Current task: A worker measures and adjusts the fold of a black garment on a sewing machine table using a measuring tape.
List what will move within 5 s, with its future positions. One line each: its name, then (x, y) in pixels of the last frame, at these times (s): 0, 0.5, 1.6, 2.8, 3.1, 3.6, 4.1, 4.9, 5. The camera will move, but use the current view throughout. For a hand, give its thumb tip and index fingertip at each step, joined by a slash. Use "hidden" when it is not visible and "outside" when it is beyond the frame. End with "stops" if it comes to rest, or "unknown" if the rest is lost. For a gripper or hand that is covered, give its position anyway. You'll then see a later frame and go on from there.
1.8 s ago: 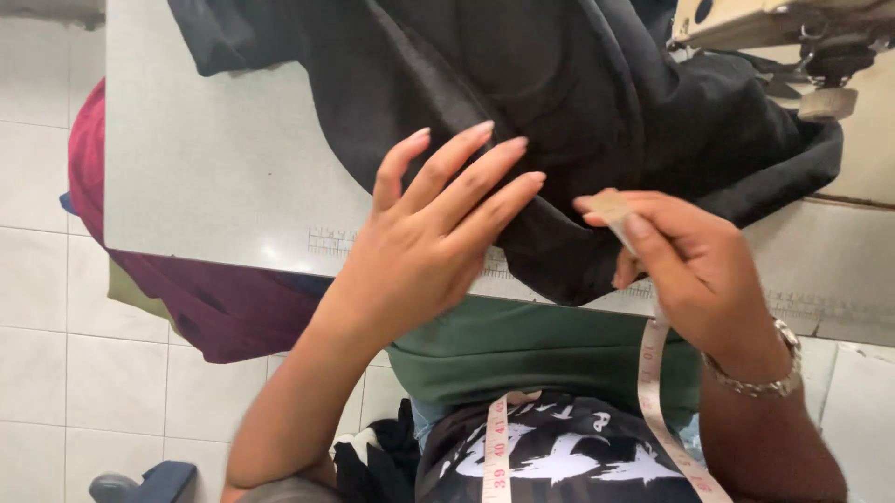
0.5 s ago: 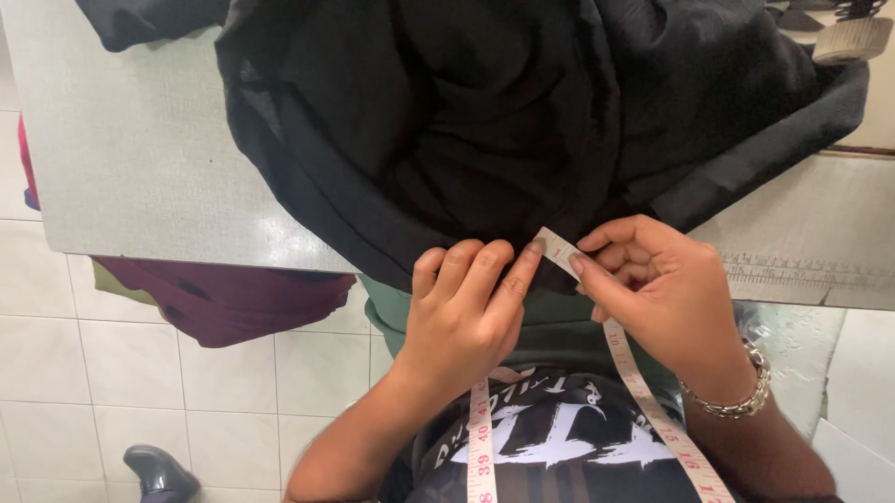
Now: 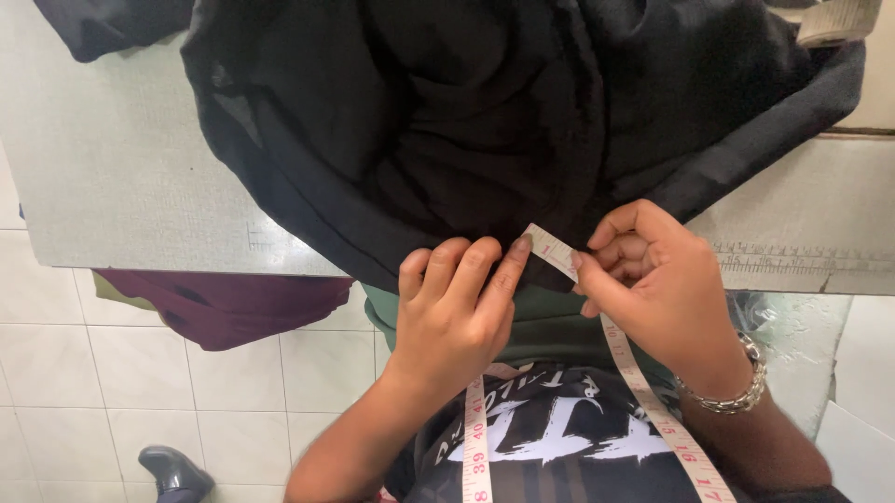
black garment: (475, 126) (483, 122) (560, 104) (446, 89) (452, 121) (464, 136) (522, 245) (492, 155) (526, 137)
white measuring tape: (622, 356) (636, 365) (696, 445) stops
left hand: (488, 267)/(522, 238) (521, 276)/(519, 238) (548, 200)/(527, 203) (470, 68)/outside (435, 52)/(447, 66) (576, 215)/(551, 222) outside (231, 48)/(260, 98) (213, 29)/(257, 19)
right hand: (575, 259)/(596, 255) (573, 259)/(593, 259) (714, 312)/(725, 300) (636, 267)/(639, 239) (577, 242)/(592, 212) (705, 217)/(705, 194) (563, 290)/(540, 282) (549, 155)/(540, 141) (547, 161)/(539, 145)

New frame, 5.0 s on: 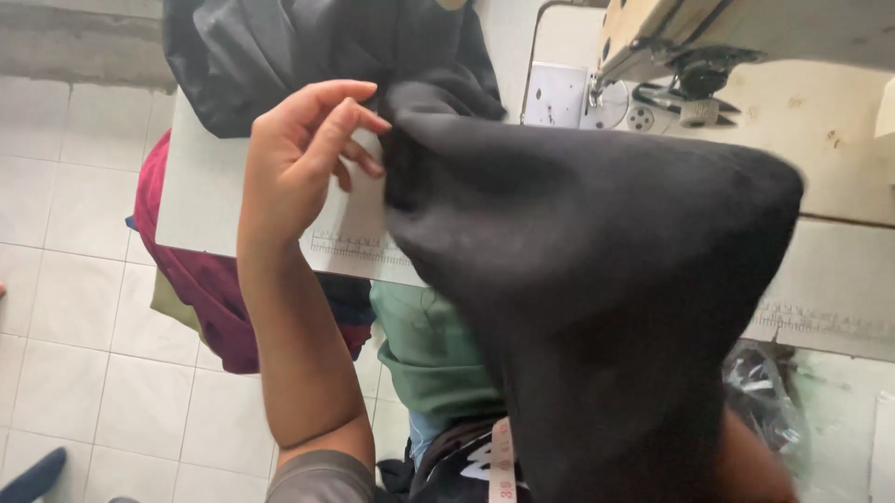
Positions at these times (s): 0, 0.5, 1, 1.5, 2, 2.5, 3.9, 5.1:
black garment: (531, 210) (473, 213) (518, 194) (447, 156) (472, 138) (435, 136) (452, 177) (468, 177)
left hand: (351, 103)/(372, 103) (323, 134)/(338, 136) outside/(293, 4) (415, 135)/(357, 161) (391, 21)/(355, 103) (344, 147)/(365, 170) (404, 248)/(393, 252) (452, 292)/(458, 289)
right hand: (546, 228)/(541, 217) (549, 235)/(545, 218) (641, 247)/(643, 225) (582, 212)/(576, 187) (581, 195)/(571, 170) (558, 175)/(538, 152) (559, 232)/(548, 227) (603, 269)/(588, 261)

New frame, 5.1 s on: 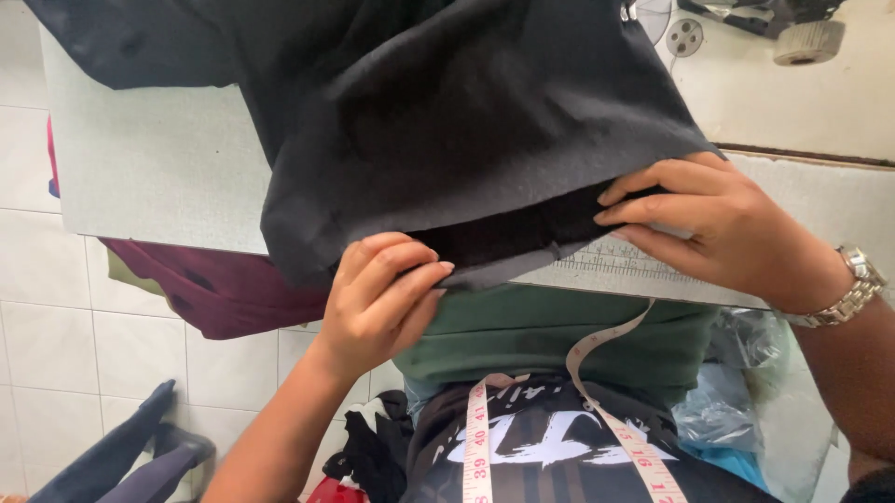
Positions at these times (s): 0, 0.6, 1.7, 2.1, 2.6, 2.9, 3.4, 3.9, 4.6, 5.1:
black garment: (447, 119) (455, 119) (450, 123) (448, 122) (446, 119) (444, 116) (439, 113) (432, 104) (434, 103) (434, 97)
left hand: (435, 274)/(443, 269) (420, 260)/(447, 248) (426, 272)/(458, 253) (420, 269)/(462, 250) (468, 271)/(461, 251) (464, 268)/(462, 253) (460, 270)/(457, 263) (433, 233)/(426, 243) (437, 215)/(410, 252) (439, 216)/(405, 255)
right hand: (621, 231)/(603, 223) (618, 216)/(603, 206) (598, 180)/(609, 184) (613, 171)/(590, 189) (607, 223)/(585, 185) (606, 212)/(610, 196) (616, 192)/(610, 179) (604, 172)/(616, 167) (584, 150)/(630, 147) (585, 153)/(638, 144)

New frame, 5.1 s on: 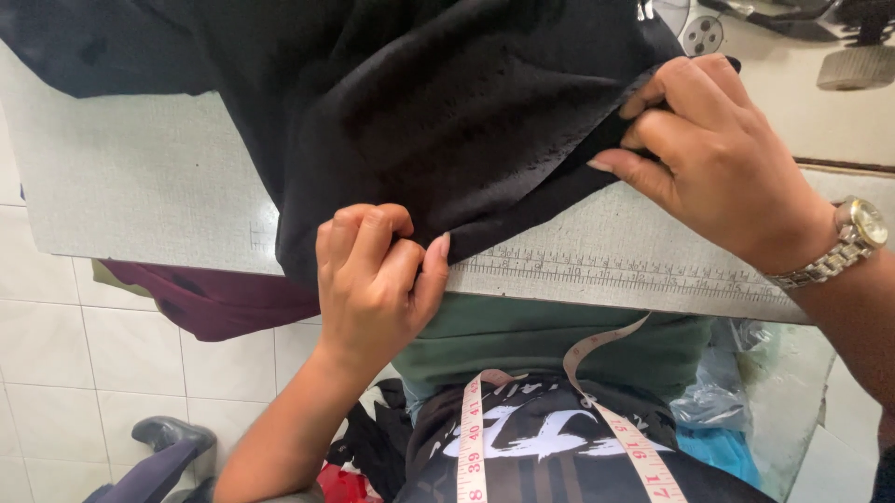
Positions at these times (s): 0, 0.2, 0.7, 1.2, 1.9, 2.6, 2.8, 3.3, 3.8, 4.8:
black garment: (434, 105) (433, 96) (427, 92) (414, 95) (459, 112) (434, 99) (437, 106) (436, 110) (436, 119) (433, 122)
white measuring tape: (575, 355) (575, 355) (575, 355) (575, 355) (593, 370) (579, 369) (567, 360) (581, 370) (581, 379) (585, 380)
left hand: (440, 234)/(405, 276) (445, 241)/(405, 281) (447, 241)/(407, 280) (460, 240)/(532, 198) (458, 251)/(526, 211) (452, 250)/(519, 208) (455, 252)/(513, 207) (452, 252)/(505, 211) (442, 252)/(506, 200) (507, 209)/(508, 203)
right hand: (595, 162)/(651, 153) (597, 166)/(650, 155) (591, 158)/(663, 147) (585, 156)/(660, 146) (621, 293)/(635, 269) (625, 216)/(613, 192) (604, 202)/(600, 187) (565, 232)/(556, 228) (558, 240)/(553, 247) (562, 239)/(552, 244)

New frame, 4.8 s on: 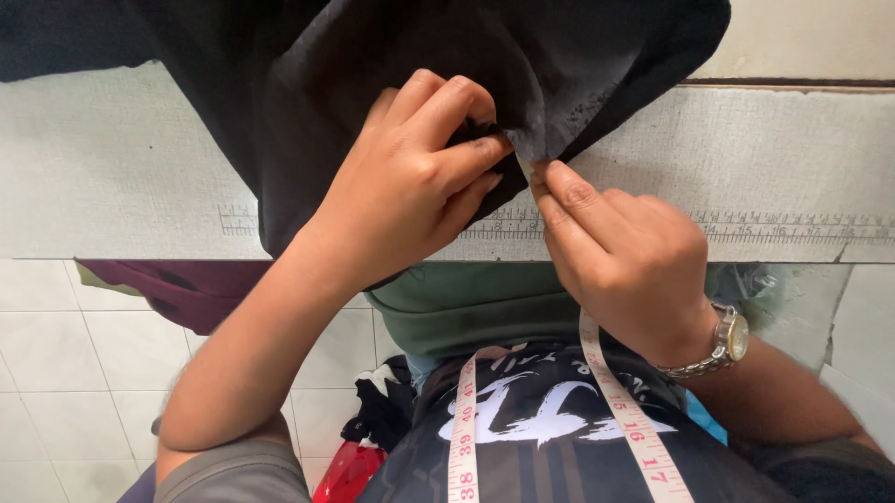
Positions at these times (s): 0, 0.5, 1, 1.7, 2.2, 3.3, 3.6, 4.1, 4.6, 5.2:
black garment: (399, 70) (389, 65) (393, 59) (388, 54) (381, 45) (380, 29) (373, 13) (383, 5) (390, 5) (350, 38)
white measuring tape: (590, 342) (593, 345) (590, 327) (590, 314) (732, 244) stops
left hand: (492, 164)/(492, 157) (484, 167)/(496, 162) (497, 168)/(474, 176) (496, 173)/(476, 167) (494, 174)/(475, 172) (539, 51)/(596, 53) (531, 31)/(562, 45) (618, 111)/(607, 87) (656, 67)/(618, 86) (545, 118)/(547, 50)
right hand: (555, 192)/(545, 199) (550, 182)/(544, 190) (574, 202)/(557, 181) (592, 206)/(587, 195) (510, 231)/(521, 183) (492, 252)/(519, 180) (482, 258)/(517, 175) (480, 257)/(515, 176) (469, 265)/(516, 173) (483, 306)/(515, 176)

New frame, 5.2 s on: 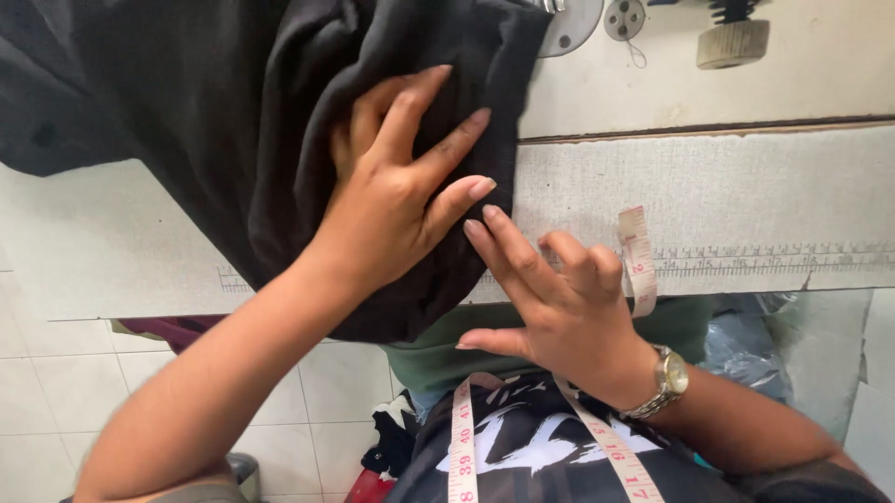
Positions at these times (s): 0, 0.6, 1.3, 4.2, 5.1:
black garment: (315, 126) (320, 102) (323, 54) (298, 54) (301, 95)
left hand: (490, 179)/(489, 119) (507, 49)/outside outside (482, 83)/outside (369, 335)/(345, 359)
right hand: (455, 347)/(476, 226) (528, 269)/(529, 122) (542, 211)/(549, 58) unknown

